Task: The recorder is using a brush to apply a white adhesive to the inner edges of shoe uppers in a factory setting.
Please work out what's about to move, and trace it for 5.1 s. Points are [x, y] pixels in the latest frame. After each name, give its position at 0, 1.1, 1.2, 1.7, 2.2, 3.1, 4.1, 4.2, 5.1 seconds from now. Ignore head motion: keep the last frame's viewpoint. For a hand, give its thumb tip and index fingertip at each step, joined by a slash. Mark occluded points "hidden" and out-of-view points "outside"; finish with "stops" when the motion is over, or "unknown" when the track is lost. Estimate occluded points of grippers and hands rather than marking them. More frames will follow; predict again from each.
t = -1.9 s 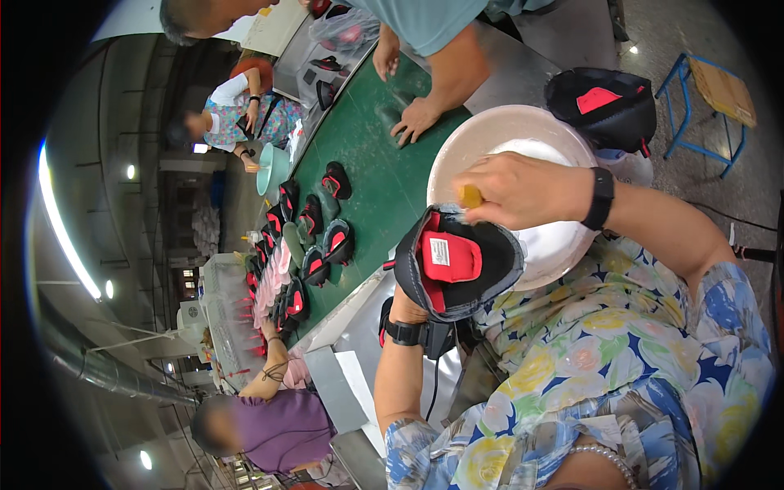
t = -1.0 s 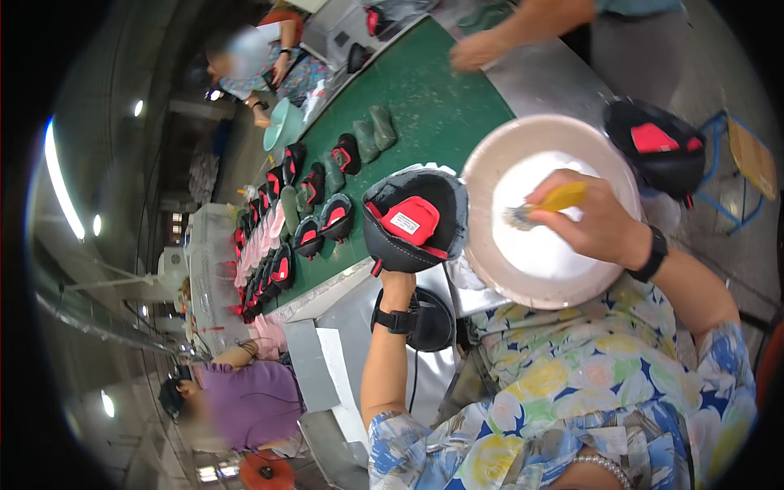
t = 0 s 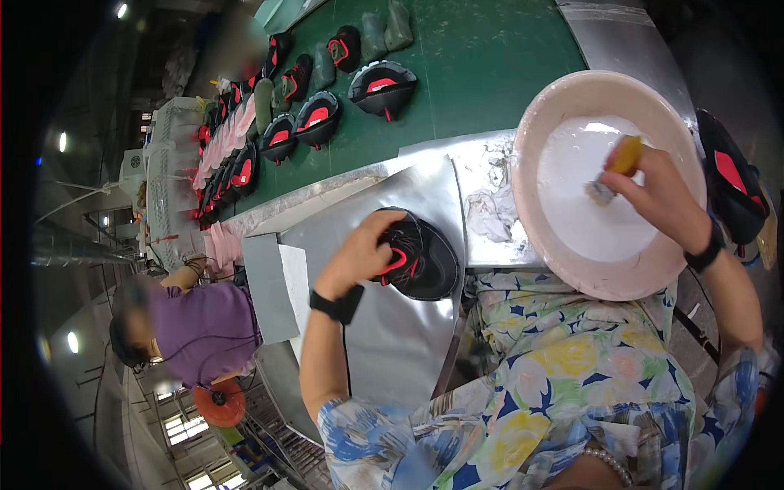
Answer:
yellow-handled glue brush: [615, 169] [675, 139] [680, 145] [664, 182] [639, 257] [644, 184] [674, 202] [676, 204] [676, 212]
black and red shoe upper: [414, 254] [566, 199] [566, 184] [652, 198] [595, 270] [588, 268] [420, 163] [389, 145] [417, 77]
left hand: [375, 238]/[395, 211] [443, 151]/[447, 122] [449, 146]/[454, 118] [498, 160]/[473, 107] [533, 196]/[560, 203] [511, 194]/[514, 160] [395, 179]/[386, 162] [379, 167]/[375, 154] [497, 108]/[448, 77]
right hand: [608, 183]/[614, 174] [663, 159]/[671, 141] [669, 162]/[674, 150] [661, 187]/[646, 180] [625, 268]/[643, 250] [637, 210]/[644, 177] [663, 211]/[668, 200] [670, 208]/[673, 200] [671, 218]/[673, 209]

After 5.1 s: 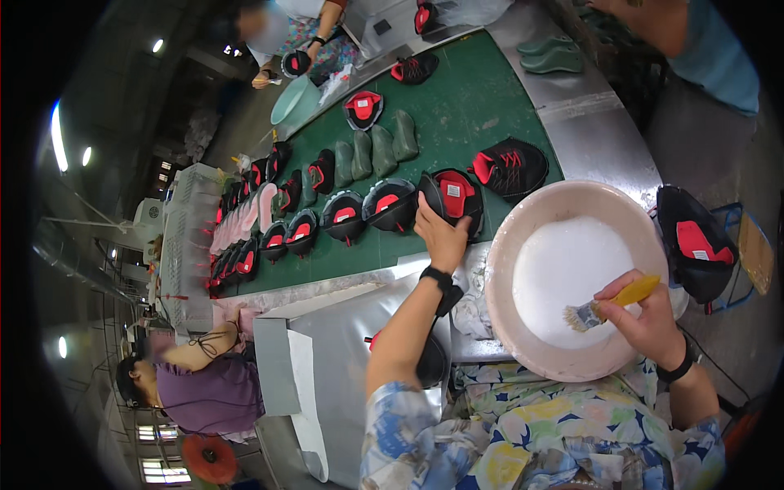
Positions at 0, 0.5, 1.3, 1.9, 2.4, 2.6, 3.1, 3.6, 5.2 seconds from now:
yellow-handled glue brush: [611, 301] [619, 308] [623, 301] [627, 296] [634, 289] [625, 287] [574, 246] [596, 239] [571, 312]
black and red shoe upper: [452, 202] [374, 338] [407, 384] stops
black and red shoe upper: [510, 168] [510, 168] [519, 176] [422, 344] [436, 346] stops
black and red shoe upper: hidden hidden [451, 164] [451, 164] [462, 199] [472, 203] [428, 187] [479, 269] [524, 333]
left hand: [464, 221]/[420, 196] [346, 320]/[345, 290] [493, 205]/[499, 166] [393, 329]/[385, 279] [455, 200]/[444, 173] [451, 216]/[464, 189] [408, 197]/[402, 164] [430, 261]/[439, 237] [526, 305]/[533, 279]
right hand: [605, 308]/[608, 299] [613, 314]/[616, 305] [616, 308]/[621, 299] [620, 303]/[624, 294] [625, 296]/[630, 289] [619, 295]/[624, 287] [570, 262]/[578, 254] [588, 260]/[593, 244] [560, 328]/[566, 315]

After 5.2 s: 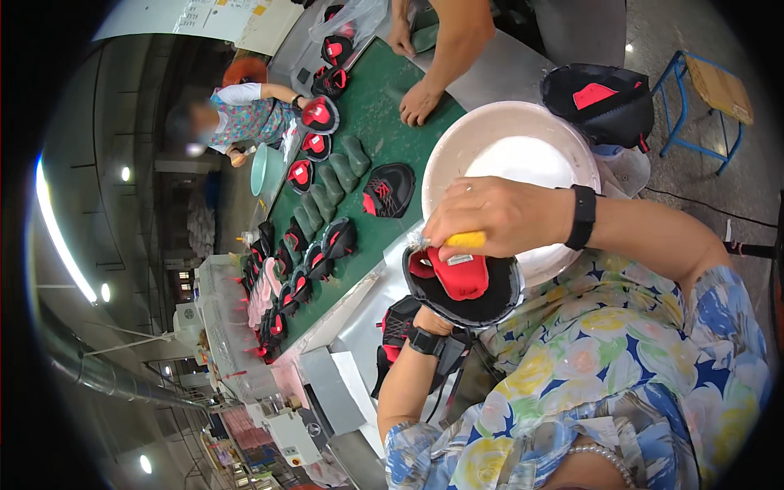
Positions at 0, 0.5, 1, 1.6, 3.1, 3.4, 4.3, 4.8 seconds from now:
yellow-handled glue brush: [451, 240] [466, 197] [470, 185] [528, 181] [512, 188] [482, 114] [506, 148] [487, 233]
black and red shoe upper: [463, 279] [455, 270] [429, 249] [347, 209] [348, 221] stops
black and red shoe upper: [388, 191] [388, 191] [388, 191] [388, 191] [383, 215] [409, 224] [413, 209] [485, 259]
left hand: [465, 254]/[467, 228] [410, 237]/[434, 221] [386, 243]/[397, 224] [352, 223]/[349, 211] [361, 217]/[355, 197] [364, 218]/[369, 203] [397, 215]/[377, 195] [479, 228]/[501, 228]
right hand: [451, 259]/[443, 244] [467, 216]/[478, 205] [471, 205]/[474, 188] [526, 191]/[529, 183] [517, 202]/[516, 190] [480, 132]/[485, 121] [496, 155]/[503, 149] [484, 235]/[470, 224]

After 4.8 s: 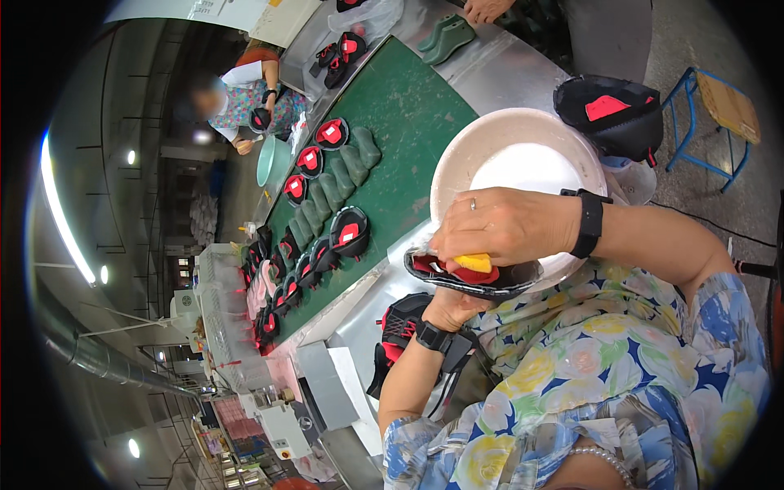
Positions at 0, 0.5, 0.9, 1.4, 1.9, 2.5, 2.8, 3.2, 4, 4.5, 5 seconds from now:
yellow-handled glue brush: [468, 261] [478, 228] [480, 189] [504, 170] [508, 187] [471, 140] [515, 130] [538, 159] [514, 217] [551, 173] [560, 179]
black and red shoe upper: [405, 318] [405, 318] [405, 318] [405, 318] [405, 318] [405, 318] [405, 318] [405, 318] [423, 308] [424, 301] [436, 295]
black and red shoe upper: [472, 274] [455, 256] [479, 269] [449, 254] [425, 233] [464, 234] [400, 207] [367, 215] [364, 200] stops
left hand: [467, 246]/[489, 246] [452, 243]/[472, 234] [435, 250]/[454, 229] [420, 238]/[438, 221] [421, 222]/[434, 211] [428, 217]/[439, 210] [389, 221]/[389, 212] [366, 246]/[349, 241] [424, 334]/[440, 315] [399, 310]/[402, 291] [454, 134]/[440, 115]
right hand: [465, 261]/[452, 253] [478, 240]/[475, 225] [478, 206]/[483, 191] [501, 196]/[506, 178] [498, 220]/[503, 205] [463, 157]/[472, 144] [510, 135]/[517, 129] [535, 167]/[538, 161] [523, 224]/[520, 216] [556, 191]/[554, 180] [561, 191]/[561, 181]

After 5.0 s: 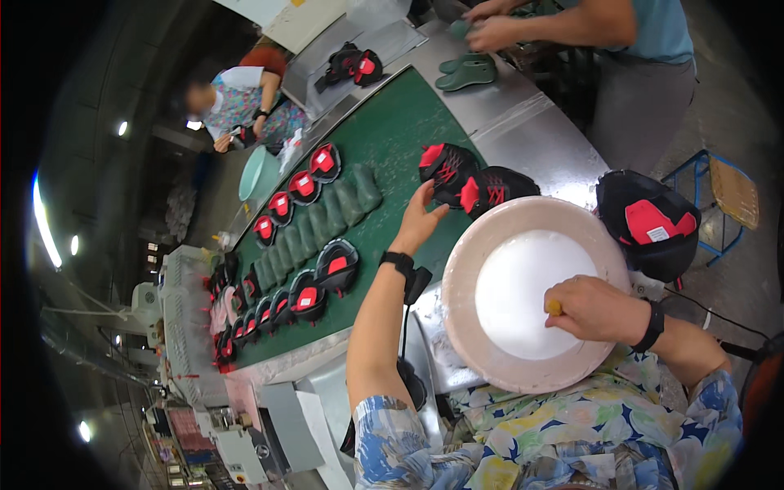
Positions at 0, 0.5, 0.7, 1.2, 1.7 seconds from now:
yellow-handled glue brush: [554, 309] [562, 293] [535, 267] [548, 259] [543, 232]
black and red shoe upper: [448, 169] [442, 228] [409, 304] [379, 309] [450, 297]
left hand: [446, 211]/[434, 184] [428, 223]/[435, 204] [406, 296]/[412, 278] [353, 314]/[350, 289] [429, 313]/[415, 272]
right hand: [552, 324]/[555, 311] [556, 309]/[558, 297] [532, 289]/[535, 275] [540, 278]/[542, 262] [527, 251]/[545, 233]

